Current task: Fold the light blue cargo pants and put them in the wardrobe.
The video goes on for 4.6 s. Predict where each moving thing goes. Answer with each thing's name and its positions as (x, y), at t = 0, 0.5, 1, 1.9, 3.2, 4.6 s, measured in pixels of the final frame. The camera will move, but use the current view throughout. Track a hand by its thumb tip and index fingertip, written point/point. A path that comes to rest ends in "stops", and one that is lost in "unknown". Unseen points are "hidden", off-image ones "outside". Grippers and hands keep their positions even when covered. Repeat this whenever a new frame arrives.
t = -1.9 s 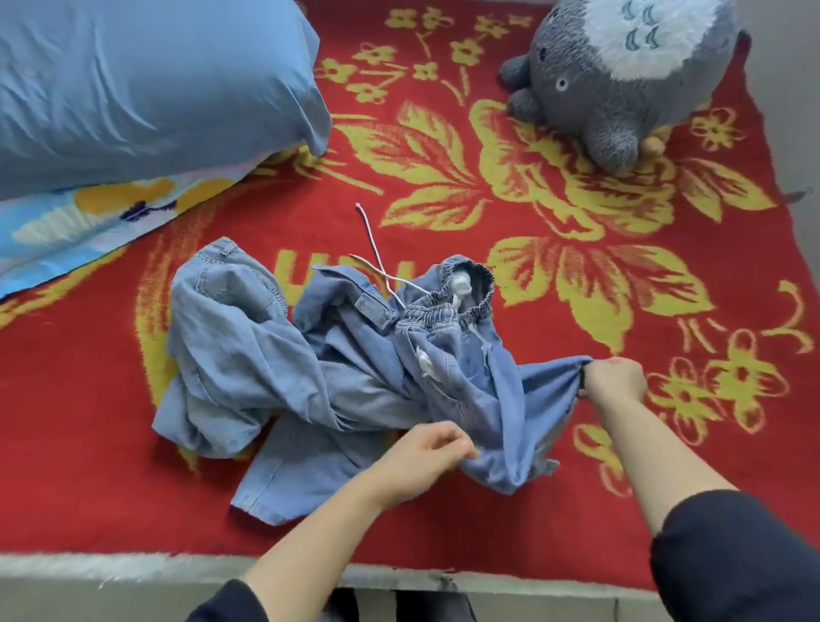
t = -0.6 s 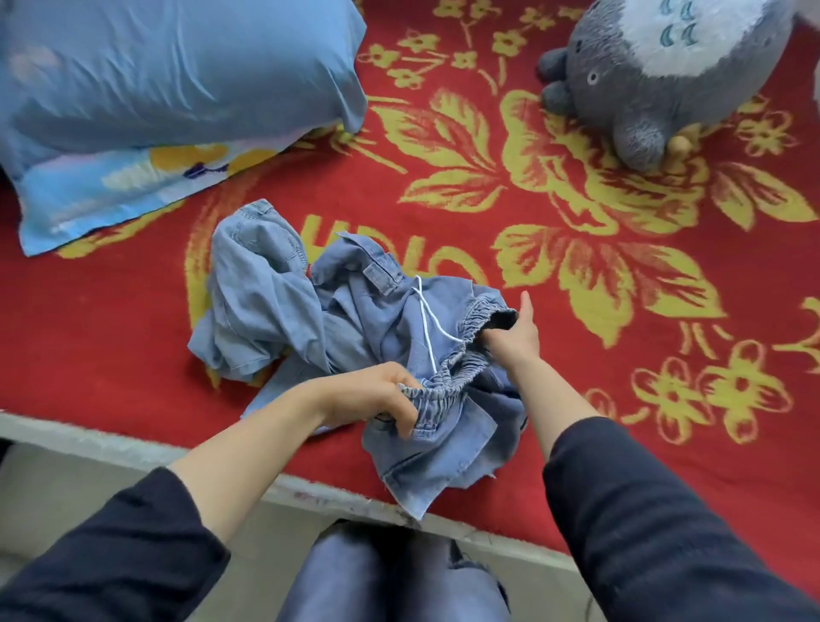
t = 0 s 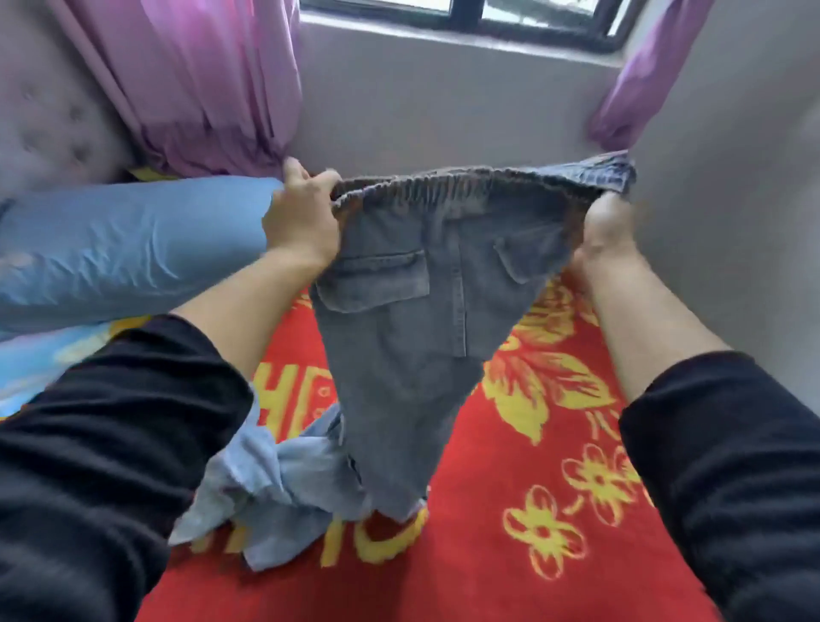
light blue cargo pants: (410, 340) (474, 427) (502, 491) (494, 478) (551, 503) (519, 451)
light blue ripped jeans: (250, 481) (250, 481) (250, 481) (250, 481) (315, 431) (294, 418)
left hand: (361, 196)/(342, 192) (477, 515)/(464, 514) (512, 607)/(512, 598) (459, 480)/(456, 478) (410, 399)/(413, 391) (498, 355)/(479, 334)
right hand: (587, 200)/(570, 196) (621, 477)/(612, 470) (633, 539)/(620, 527) (465, 399)/(474, 407) (523, 464)/(523, 457) (582, 403)/(584, 386)

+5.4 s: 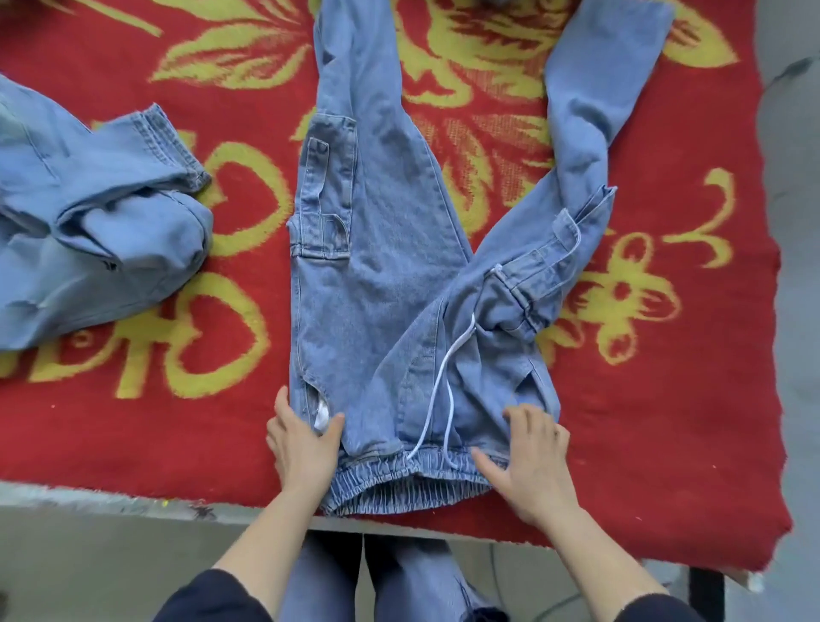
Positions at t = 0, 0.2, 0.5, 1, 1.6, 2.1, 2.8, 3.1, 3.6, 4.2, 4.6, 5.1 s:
light blue cargo pants: (416, 289) (420, 292) (419, 300) (424, 395) (420, 403) (481, 390) (526, 328) (546, 281) (533, 288) (372, 273) (356, 243) (362, 247)
left hand: (340, 414)/(281, 390) (371, 473)/(335, 419) (322, 484)/(337, 454) (260, 619)/(294, 593) (345, 529)/(354, 514) (491, 335)/(472, 307) (522, 200)/(517, 200) (574, 122)/(568, 132) (526, 125)/(514, 86) (313, 94)/(310, 111) (289, 28)/(281, 28) (309, 22)/outside
right hand: (473, 450)/(504, 421) (498, 512)/(515, 439) (555, 471)/(560, 440) outside/(529, 589) (521, 521)/(524, 506) (576, 296)/(603, 302) (639, 208)/(633, 208) (641, 131)/(639, 133) (647, 141)/(681, 119) (387, 105)/(401, 112) (371, 38)/(367, 33) (397, 5)/(398, 14)

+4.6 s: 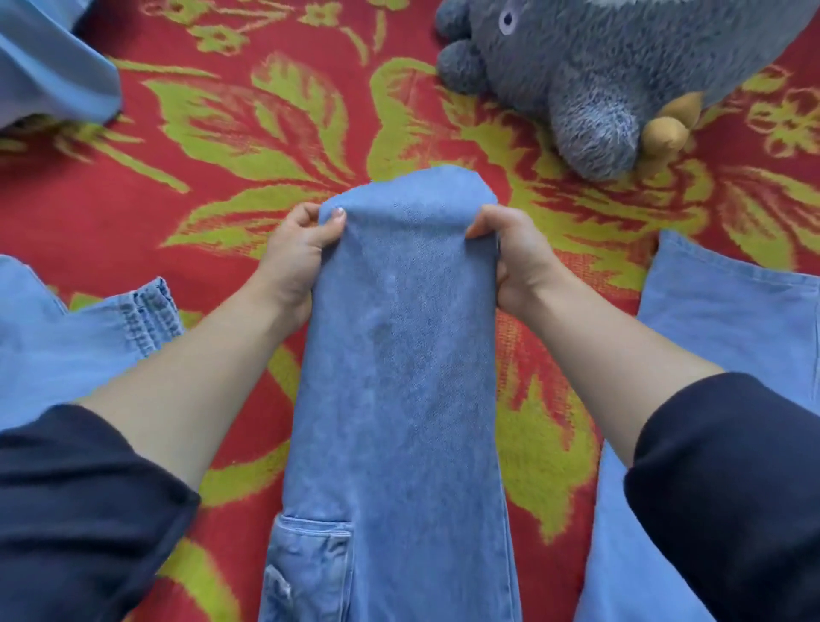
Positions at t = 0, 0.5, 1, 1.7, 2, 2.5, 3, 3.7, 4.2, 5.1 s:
light blue cargo pants: (404, 500) (411, 499) (375, 533) (375, 533) (375, 533) (434, 545) (454, 558) (421, 471) (431, 487) (438, 522)
left hand: (346, 215)/(336, 219) (372, 204)/(359, 161) (419, 280)/(394, 232) (499, 410)/(463, 360) outside outside outside outside outside (347, 524)/(308, 463)
right hand: (457, 239)/(446, 223) (490, 195)/(491, 204) (461, 269)/(475, 230) (613, 413)/(608, 364) (803, 570)/outside outside outside outside outside (585, 367)/(572, 382)

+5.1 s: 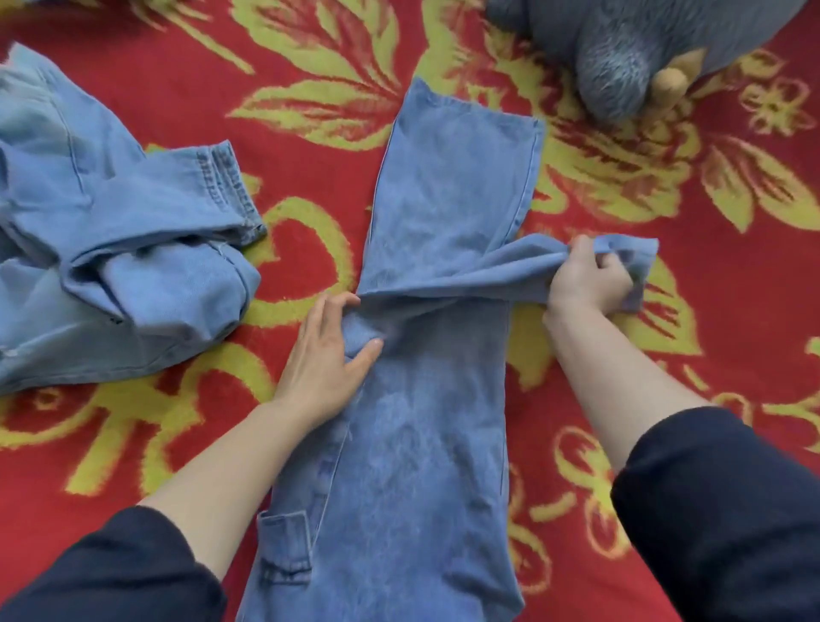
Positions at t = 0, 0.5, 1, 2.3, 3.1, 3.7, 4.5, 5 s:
light blue cargo pants: (429, 398) (435, 384) (435, 368) (406, 420) (398, 503) outside (416, 569) (438, 362)
left hand: (379, 338)/(352, 292) (390, 270)/(350, 244) (391, 269)/(349, 245) (365, 406)/(320, 346) outside outside (319, 425)/(336, 448) (421, 145)/(425, 156)
right hand: (577, 242)/(565, 254) (396, 153)/(427, 139) (475, 141)/(487, 134) (400, 462)/(424, 411) outside outside (569, 502)/(513, 486) (510, 231)/(539, 205)

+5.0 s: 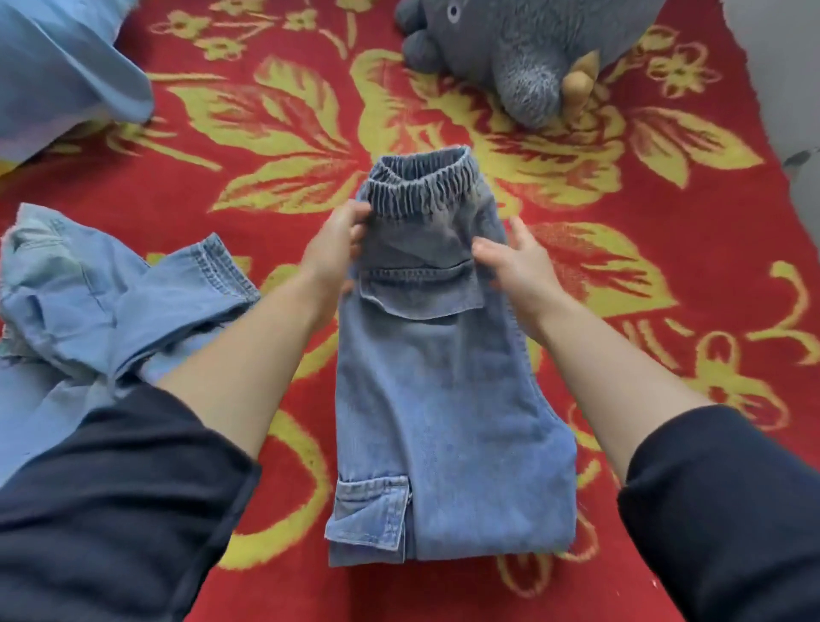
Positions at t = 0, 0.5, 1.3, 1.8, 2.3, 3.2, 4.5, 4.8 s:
light blue cargo pants: (442, 378) (437, 385) (442, 415) (438, 395) outside (465, 520) (463, 570) outside
left hand: (378, 206)/(385, 210) (374, 458)/(328, 412) (334, 563)/(291, 520) (396, 514)/(417, 462) outside (419, 482)/(367, 416) (424, 506)/(404, 459) outside
right hand: (471, 251)/(491, 222) (528, 458)/(562, 420) (552, 545)/(570, 488) (501, 512)/(471, 462) outside (480, 431)/(483, 390) (469, 492)/(475, 464) outside

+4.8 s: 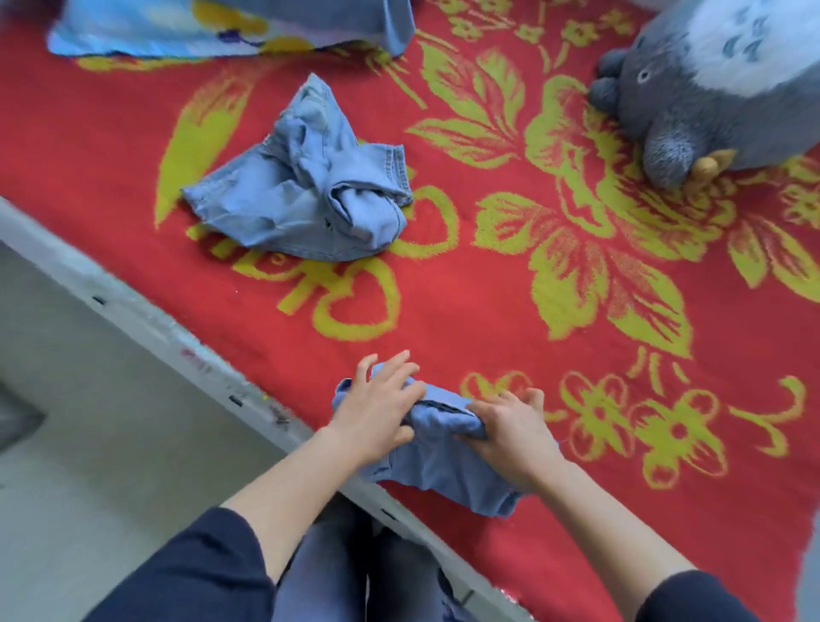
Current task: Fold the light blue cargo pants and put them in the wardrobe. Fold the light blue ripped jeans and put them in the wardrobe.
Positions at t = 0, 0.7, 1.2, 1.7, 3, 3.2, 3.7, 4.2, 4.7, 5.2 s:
light blue cargo pants: (438, 442) (51, 564) outside outside outside outside outside outside outside hidden
left hand: (408, 421)/(418, 392) outside outside outside outside outside outside outside outside outside
right hand: (460, 426)/(475, 424) outside outside outside outside outside outside outside outside outside

